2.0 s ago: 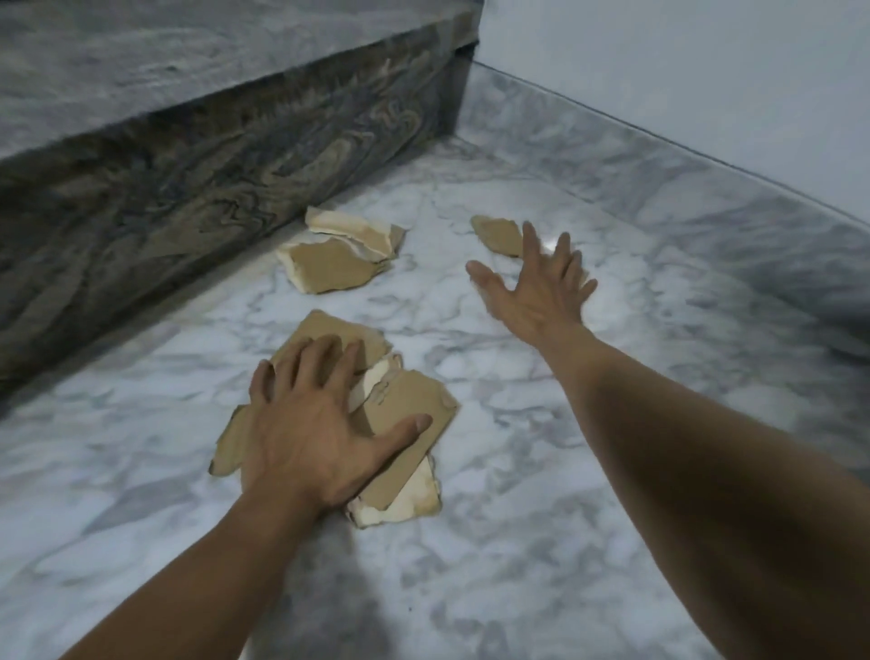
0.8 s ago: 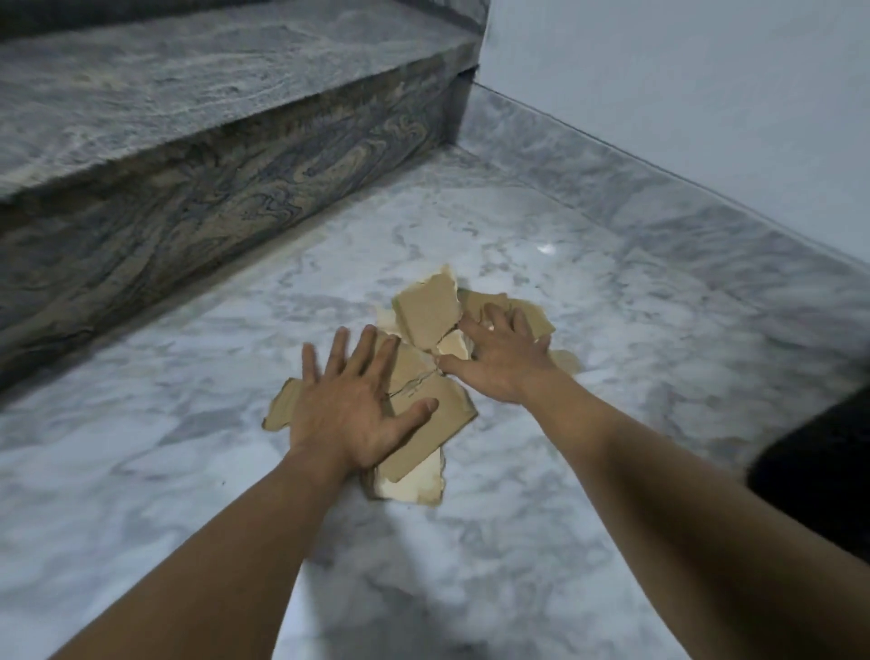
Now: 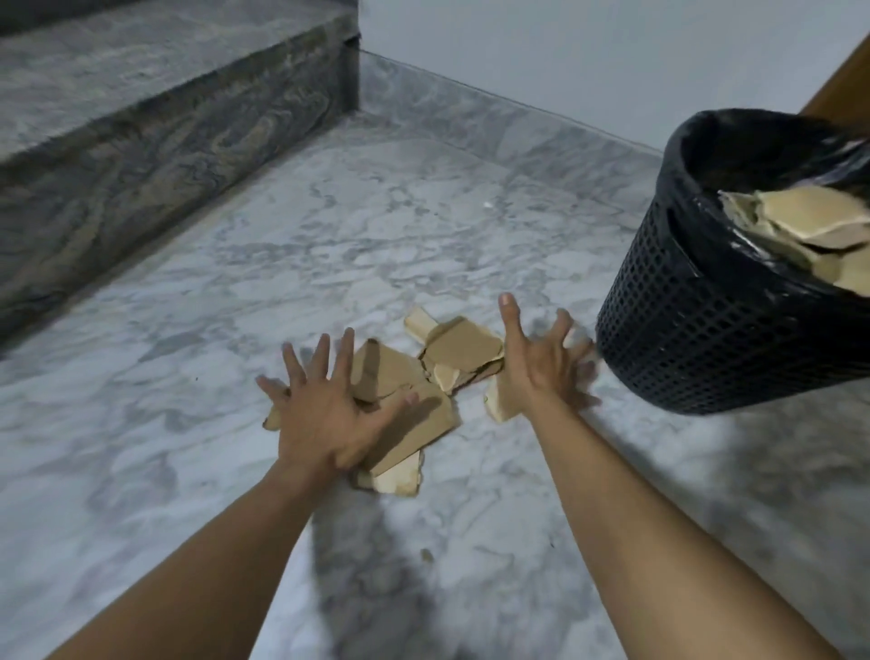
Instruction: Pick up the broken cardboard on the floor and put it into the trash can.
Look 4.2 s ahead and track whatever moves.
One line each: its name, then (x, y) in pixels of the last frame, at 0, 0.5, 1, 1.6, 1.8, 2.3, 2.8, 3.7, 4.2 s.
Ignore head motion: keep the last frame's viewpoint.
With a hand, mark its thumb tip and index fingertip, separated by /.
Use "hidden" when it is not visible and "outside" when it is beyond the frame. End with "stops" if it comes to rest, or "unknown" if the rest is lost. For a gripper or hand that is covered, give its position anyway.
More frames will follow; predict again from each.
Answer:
bunch of torn cardboard pieces: (415, 388) (400, 394) (383, 402) (390, 417) (393, 420) (414, 436) (439, 429) (405, 463) (495, 466)
small brown cardboard scrap: (272, 419) (272, 419) (272, 419) (272, 419) (272, 419) (272, 419) (272, 419) (274, 495) (304, 509)
pale torn cardboard piece: (394, 475) (391, 471) (379, 484) (403, 492) stops
left hand: (410, 391)/(347, 328) (422, 433)/(342, 355) (347, 404)/(326, 355) (421, 506)/(356, 401) (436, 525)/(382, 423) (432, 484)/(408, 403) (464, 475)/(463, 411) (384, 443)/(358, 435) (457, 542)/(413, 464)
right hand: (509, 293)/(563, 310) (414, 376)/(443, 339) (377, 400)/(402, 373) (383, 412)/(382, 328) (401, 414)/(396, 348) (436, 448)/(441, 377) outside/(482, 556) (410, 435)/(465, 425) (507, 428)/(540, 398)

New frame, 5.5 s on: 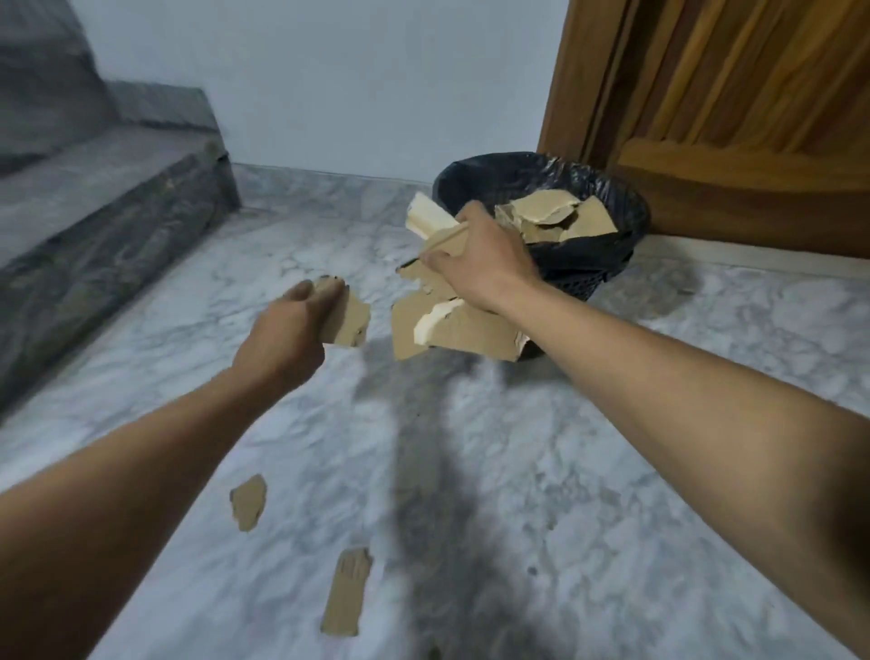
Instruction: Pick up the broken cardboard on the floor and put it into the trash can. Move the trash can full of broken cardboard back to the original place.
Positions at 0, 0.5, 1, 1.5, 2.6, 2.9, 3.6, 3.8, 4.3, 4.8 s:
black mesh trash can: (551, 245) (551, 245) (551, 245) (551, 245) (551, 245) (551, 245) (529, 249) (535, 236) outside hidden
bunch of torn cardboard pieces: (449, 297) (577, 177) (514, 216) (543, 216) stops
narrow cardboard strip: (347, 591) (347, 591) (347, 591) (347, 591) (438, 282) (543, 178) hidden hidden hidden hidden
small brown cardboard scrap: (247, 501) hidden hidden hidden (365, 278) (485, 171) hidden hidden hidden hidden
pale torn cardboard piece: (344, 314) (530, 128) (480, 208) hidden hidden hidden hidden hidden hidden hidden
left hand: (302, 335)/(339, 275) (504, 155)/(515, 103) (480, 202)/(479, 171) (311, 394)/(303, 363) (358, 274)/(347, 260) (478, 157)/(475, 147) (438, 214)/(453, 189) (451, 203)/(473, 175) outside unknown
right hand: (425, 249)/(456, 226) (610, 118)/(655, 106) (542, 167)/(550, 174) (338, 424)/(333, 369) (435, 276)/(432, 276) (544, 166)/(532, 159) (618, 226)/(639, 186) (622, 227)/(643, 184) outside unknown

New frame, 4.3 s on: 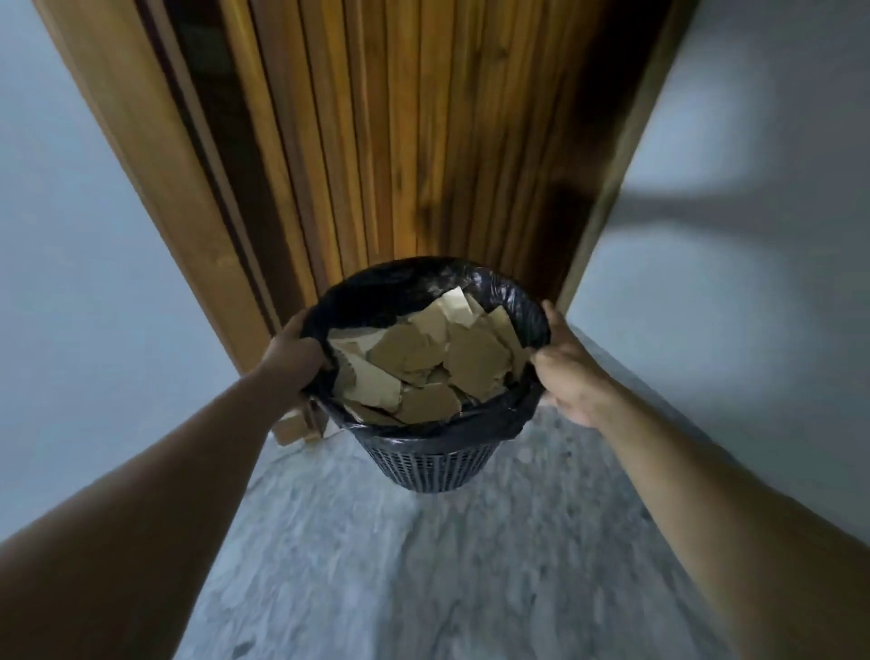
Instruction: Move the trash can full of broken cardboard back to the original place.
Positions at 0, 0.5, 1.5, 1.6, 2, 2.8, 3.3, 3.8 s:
black mesh trash can: (427, 374) outside hidden hidden hidden hidden hidden hidden
left hand: (316, 368)/(323, 314) outside unknown

